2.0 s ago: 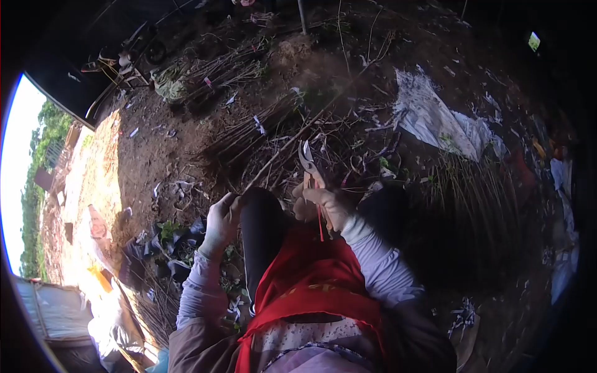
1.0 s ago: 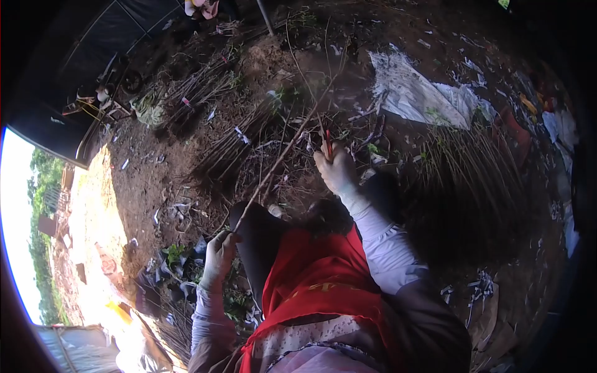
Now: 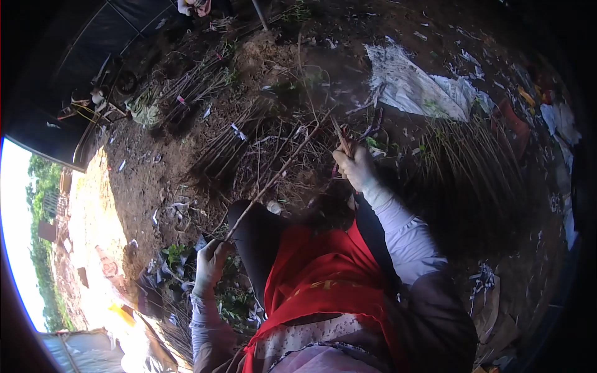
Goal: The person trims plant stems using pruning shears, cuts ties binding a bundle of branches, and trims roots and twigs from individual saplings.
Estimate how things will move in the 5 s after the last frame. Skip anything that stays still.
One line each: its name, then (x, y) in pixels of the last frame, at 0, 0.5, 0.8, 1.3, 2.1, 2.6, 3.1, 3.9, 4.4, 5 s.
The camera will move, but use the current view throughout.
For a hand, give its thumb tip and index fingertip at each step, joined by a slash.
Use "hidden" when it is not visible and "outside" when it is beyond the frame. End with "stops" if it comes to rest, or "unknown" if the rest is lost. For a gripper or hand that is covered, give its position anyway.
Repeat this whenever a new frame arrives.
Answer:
red-handled pruning shears: (343, 142) (340, 135) (330, 142) (323, 153) (317, 151) (317, 154) (325, 153) (318, 151) (315, 135) (326, 166)
slender twiggy sapling: (262, 193) (251, 185) (249, 191) (248, 191) (256, 191) (257, 191) (263, 194) (245, 191) (250, 197) (106, 205)
left hand: (224, 243)/(230, 248) (211, 241)/(210, 237) (210, 241)/(209, 239) (216, 243)/(218, 245) (225, 246)/(233, 249) (226, 245)/(233, 249) (230, 244)/(234, 247) (213, 254)/(217, 259) (221, 258)/(229, 264) (106, 203)/(105, 186)
right hand: (336, 151)/(341, 156) (345, 146)/(355, 133) (339, 150)/(347, 136) (316, 171)/(324, 171) (303, 165)/(320, 173) (304, 170)/(320, 179) (314, 166)/(318, 170) (322, 164)/(330, 158) (310, 141)/(320, 135) (315, 175)/(318, 176)

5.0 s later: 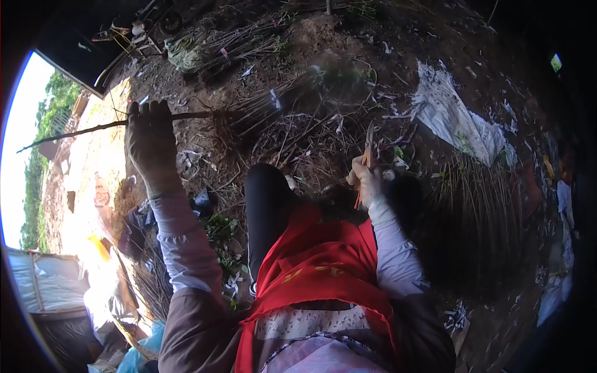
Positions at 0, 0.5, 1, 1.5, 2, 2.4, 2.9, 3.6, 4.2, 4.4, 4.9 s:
red-handled pruning shears: (368, 157) (383, 151) (376, 140) (355, 149) (395, 134) (353, 158) (362, 156) (363, 153) (398, 153) (483, 184) (509, 228)
slender twiggy sapling: (131, 122) (191, 89) (254, 66) (311, 79) (279, 73) (316, 83) (334, 90) (353, 97) (381, 91) (479, 150) (507, 198)
left hand: (133, 119)/(137, 102) (228, 94)/(231, 77) (316, 113)/(322, 99) (328, 125)/(331, 108) (323, 133)/(318, 109) (331, 139)/(316, 108) (339, 145)/(332, 121) (349, 153)/(344, 136) (362, 127)/(358, 113) (293, 103)/(290, 95) (226, 173)/(225, 174)
right hand: (355, 161)/(356, 164) (365, 156)/(371, 150) (364, 139)/(374, 126) (340, 154)/(346, 152) (379, 141)/(382, 131) (352, 165)/(361, 155) (360, 160)/(368, 153) (358, 158)/(364, 154) (392, 153)/(401, 150) (476, 190)/(485, 187) (505, 234)/(516, 223)

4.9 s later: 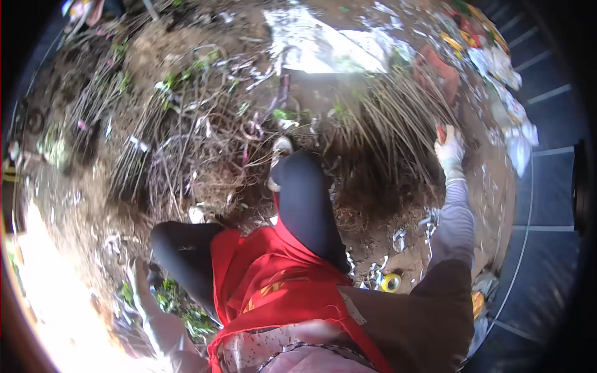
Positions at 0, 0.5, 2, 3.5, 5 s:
red-handled pruning shears: (440, 133) (203, 140) (201, 185) (192, 246) (197, 249)
short crooked sapling: hidden (168, 191) (146, 198) (156, 259) (89, 267)
left hand: (138, 256)/(138, 256) (178, 230)/(179, 231) (129, 252)/(120, 245) (144, 289)/(162, 283) (72, 283)/(73, 278)
right hand: (438, 142)/(446, 126) (195, 158)/(197, 149) (198, 199)/(197, 189) (190, 251)/(177, 235) (194, 267)/(191, 262)

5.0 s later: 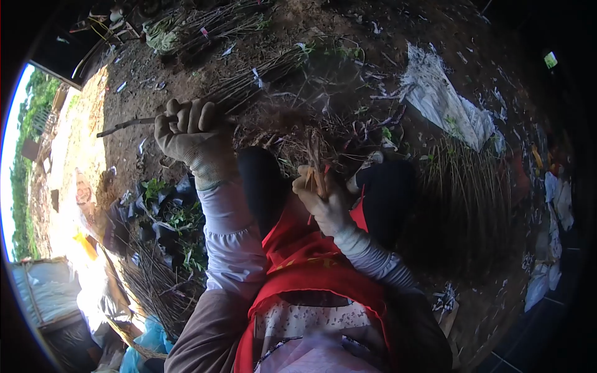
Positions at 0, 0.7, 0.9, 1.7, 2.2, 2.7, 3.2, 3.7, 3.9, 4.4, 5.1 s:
red-handled pruning shears: (319, 175) (338, 165) (371, 150) (444, 101) (476, 193) (491, 232) (409, 127) (314, 123) (316, 125) (318, 124) (341, 156)
short crooked sapling: (187, 118) (193, 118) (199, 91) (428, 64) (464, 158) (493, 206) hidden hidden hidden hidden hidden
long thick knobby sapling: hidden hidden hidden hidden hidden hidden hidden (281, 111) (290, 109) (287, 102) (228, 41)
left hand: (159, 114)/(170, 108) (160, 107)/(185, 105) (194, 87)/(227, 77) (345, 151)/(348, 151) (332, 147)/(339, 145) (185, 143)/(189, 133) (212, 157)/(216, 152) (256, 139)/(255, 140) (271, 127)/(268, 127) (265, 119)/(261, 120) (210, 101)/(202, 87)
right hand: (303, 189)/(303, 184) (323, 177)/(320, 181) (339, 154)/(346, 150) (418, 98)/(421, 96) (472, 201)/(477, 198) (490, 239)/(499, 235) (402, 130)/(404, 122) (309, 135)/(310, 130) (311, 133)/(310, 125) (313, 131)/(313, 121) (334, 164)/(338, 157)

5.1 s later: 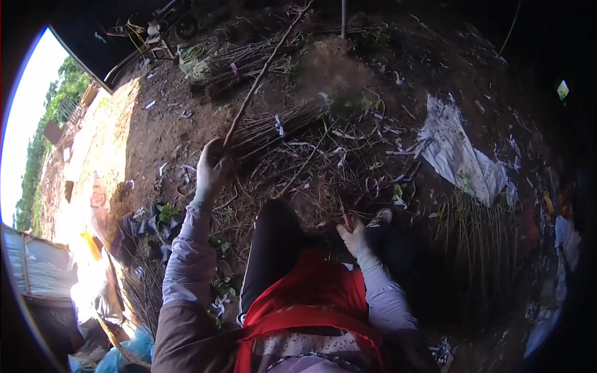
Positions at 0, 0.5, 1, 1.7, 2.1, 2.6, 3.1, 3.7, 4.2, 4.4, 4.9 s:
red-handled pruning shears: (346, 218) (369, 226) (349, 219) (352, 217) (350, 218) (346, 237) (361, 217) (348, 215) (355, 208) (354, 212) (368, 211)
long thick knobby sapling: (249, 98) (347, 107) (341, 140) (344, 139) (344, 145) (355, 155) (300, 139) (326, 145) (343, 143) (346, 140) (347, 140)
left hand: (228, 155)/(222, 140) (324, 148)/(336, 128) (317, 169)/(310, 140) (324, 183)/(326, 157) (325, 188)/(332, 165) (332, 191)/(347, 179) (317, 192)/(331, 191) (328, 204)/(334, 202) (331, 196)/(335, 197) (328, 195)/(327, 194) (329, 196)/(329, 181)
right hand: (338, 226)/(343, 219) (357, 229)/(370, 216) (342, 228)/(356, 219) (346, 227)/(353, 214) (341, 230)/(345, 217) (332, 248)/(330, 245) (355, 230)/(367, 223) (344, 229)/(352, 226) (351, 220)/(368, 214) (349, 220)/(366, 216) (356, 220)/(365, 221)

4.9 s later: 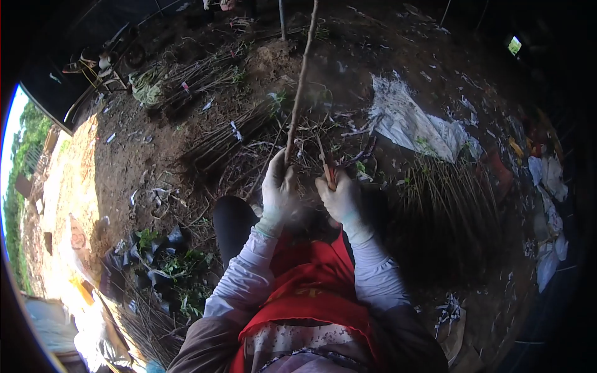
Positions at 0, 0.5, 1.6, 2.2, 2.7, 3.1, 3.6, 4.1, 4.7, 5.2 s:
red-handled pruning shears: (327, 170) (317, 164) (329, 208) (329, 203) (310, 177) (318, 187) (317, 194) (327, 198) (327, 207) (338, 150)
long thick knobby sapling: (295, 114) (302, 108) (167, 158) (197, 165) (206, 173) (212, 181) (215, 195) (187, 182) (256, 77) (254, 61)
left hand: (290, 165)/(287, 153) (295, 170)/(293, 155) (182, 147)/(200, 132) (153, 161)/(167, 148) (174, 167)/(187, 151) (172, 177)/(187, 165) (172, 189)/(182, 193) (176, 168)/(193, 168) (247, 129)/(248, 134) (296, 106)/(303, 107)
right hand: (319, 180)/(328, 181) (310, 177)/(317, 173) (320, 215)/(320, 213) (321, 213)/(323, 208) (303, 193)/(304, 180) (306, 202)/(308, 191) (306, 201)/(309, 205) (316, 207)/(319, 209) (318, 215)/(321, 217) (325, 149)/(331, 143)

